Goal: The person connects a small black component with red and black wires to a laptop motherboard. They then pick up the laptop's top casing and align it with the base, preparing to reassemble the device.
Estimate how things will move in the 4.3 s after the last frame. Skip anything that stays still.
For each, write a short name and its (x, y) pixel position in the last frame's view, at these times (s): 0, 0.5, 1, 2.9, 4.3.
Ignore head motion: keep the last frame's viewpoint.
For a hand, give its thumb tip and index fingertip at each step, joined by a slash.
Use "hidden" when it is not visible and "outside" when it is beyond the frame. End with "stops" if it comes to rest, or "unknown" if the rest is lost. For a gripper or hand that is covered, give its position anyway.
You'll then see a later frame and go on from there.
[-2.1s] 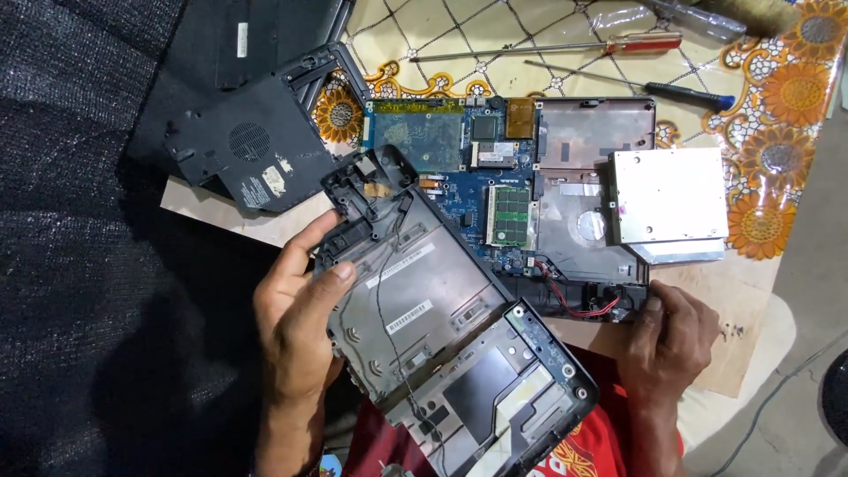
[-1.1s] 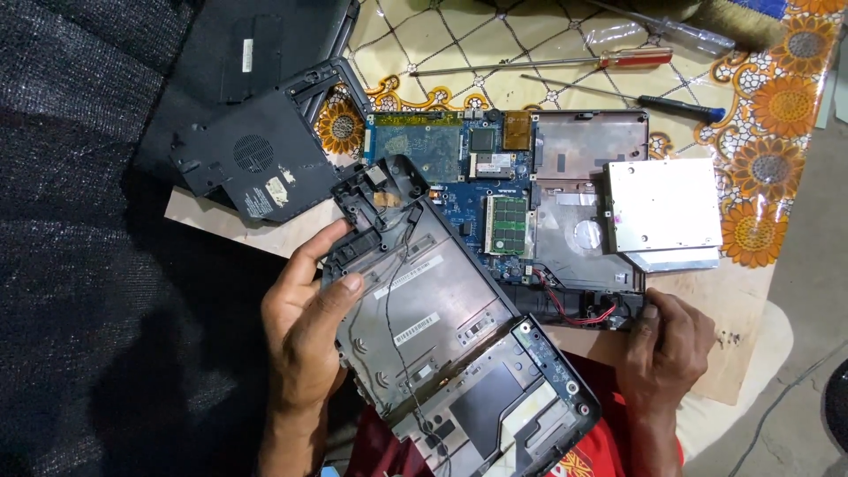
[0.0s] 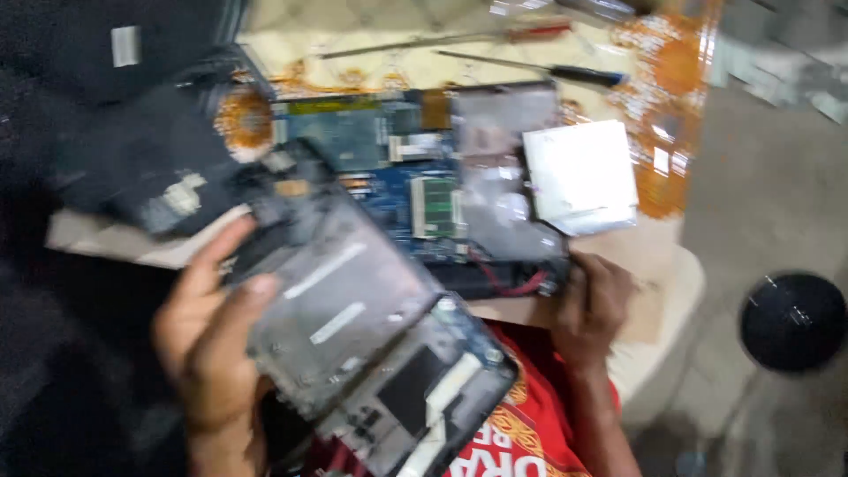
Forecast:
laptop top casing: (364, 318) (337, 291) (339, 295) (242, 269) (389, 316)
small black connector with red and black wires: (549, 281) (549, 281) (549, 295) (544, 315) (518, 260)
left hand: (267, 281)/(252, 224) (265, 266)/(231, 206) (274, 273)/(235, 211) (153, 253)/(163, 270) (343, 278)/(337, 221)
right hand: (583, 274)/(578, 259) (556, 291)/(580, 268) (543, 305)/(556, 290) (546, 328)/(552, 309) (517, 275)/(525, 245)

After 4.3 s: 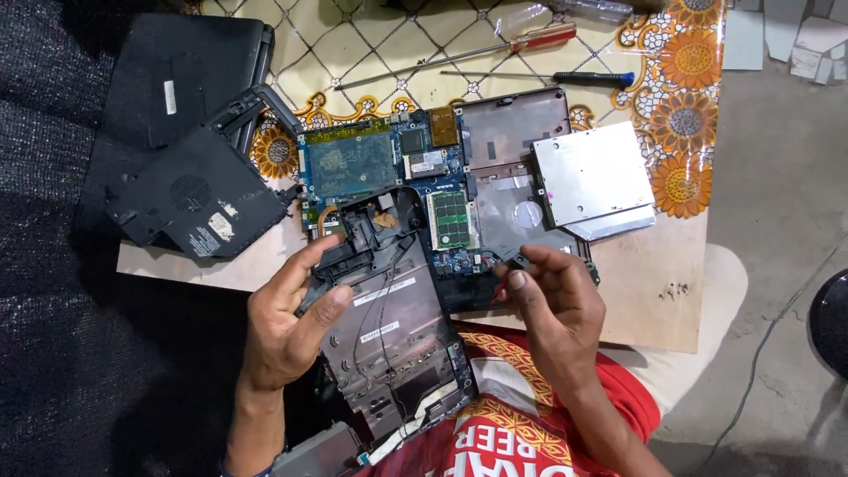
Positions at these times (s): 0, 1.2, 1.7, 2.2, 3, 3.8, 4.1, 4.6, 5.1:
laptop top casing: (390, 325) (471, 327) (468, 319) (401, 325) (189, 108) (332, 210) (344, 223) (359, 312) (400, 322)
small black connector with red and black wires: (517, 262) (503, 212) (522, 229) (577, 239) (574, 296) (548, 330) (553, 317) (528, 294) (550, 254)
left hand: (343, 290)/(336, 236) (461, 275)/(463, 210) (451, 276)/(452, 216) (354, 278)/(348, 220) (130, 156)/(173, 154) (262, 159)/(237, 109) (278, 168)/(269, 119) (345, 257)/(360, 202) (393, 253)/(415, 222)
right hand: (516, 277)/(523, 247) (501, 213)/(514, 214) (523, 242)/(534, 231) (575, 253)/(597, 231) (573, 307)/(582, 293) (556, 344)/(551, 337) (564, 333)/(560, 325) (521, 308)/(522, 277) (533, 259)/(550, 229)

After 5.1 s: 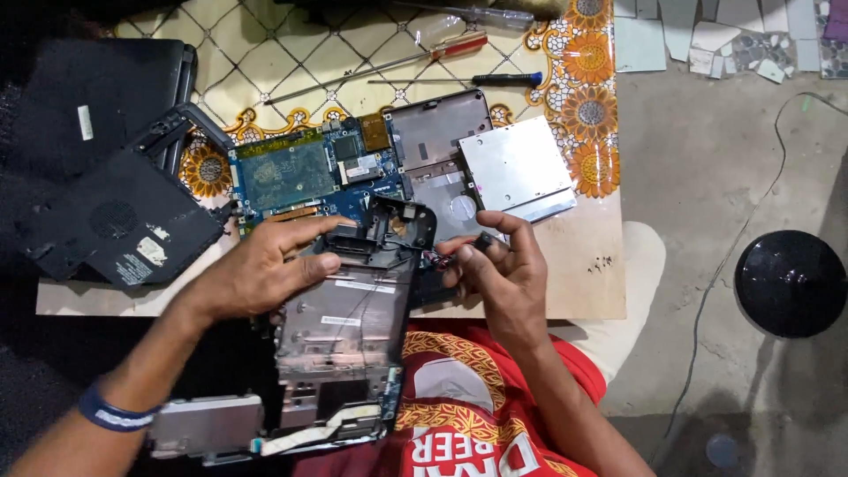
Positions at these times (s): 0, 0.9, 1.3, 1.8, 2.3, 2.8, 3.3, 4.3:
laptop top casing: (344, 325) (329, 362) (333, 362) (330, 368) (332, 360) (353, 316) (403, 333) (437, 335)
small black connector with red and black wires: (482, 242) (423, 265) (411, 267) (400, 270) (426, 249) (439, 239) (439, 233) (473, 231)
left hand: (330, 256)/(351, 225) (341, 286)/(363, 262) (342, 286)/(367, 261) (346, 300)/(367, 260) (336, 291)/(359, 251) (336, 274)/(347, 224) (393, 303)/(392, 245) (422, 303)/(425, 248)
right hand: (467, 249)/(481, 219) (429, 272)/(421, 255) (409, 279)/(412, 277) (400, 278)/(400, 274) (427, 268)/(437, 248) (437, 257)/(449, 252) (436, 244)/(445, 255) (475, 241)/(487, 253)

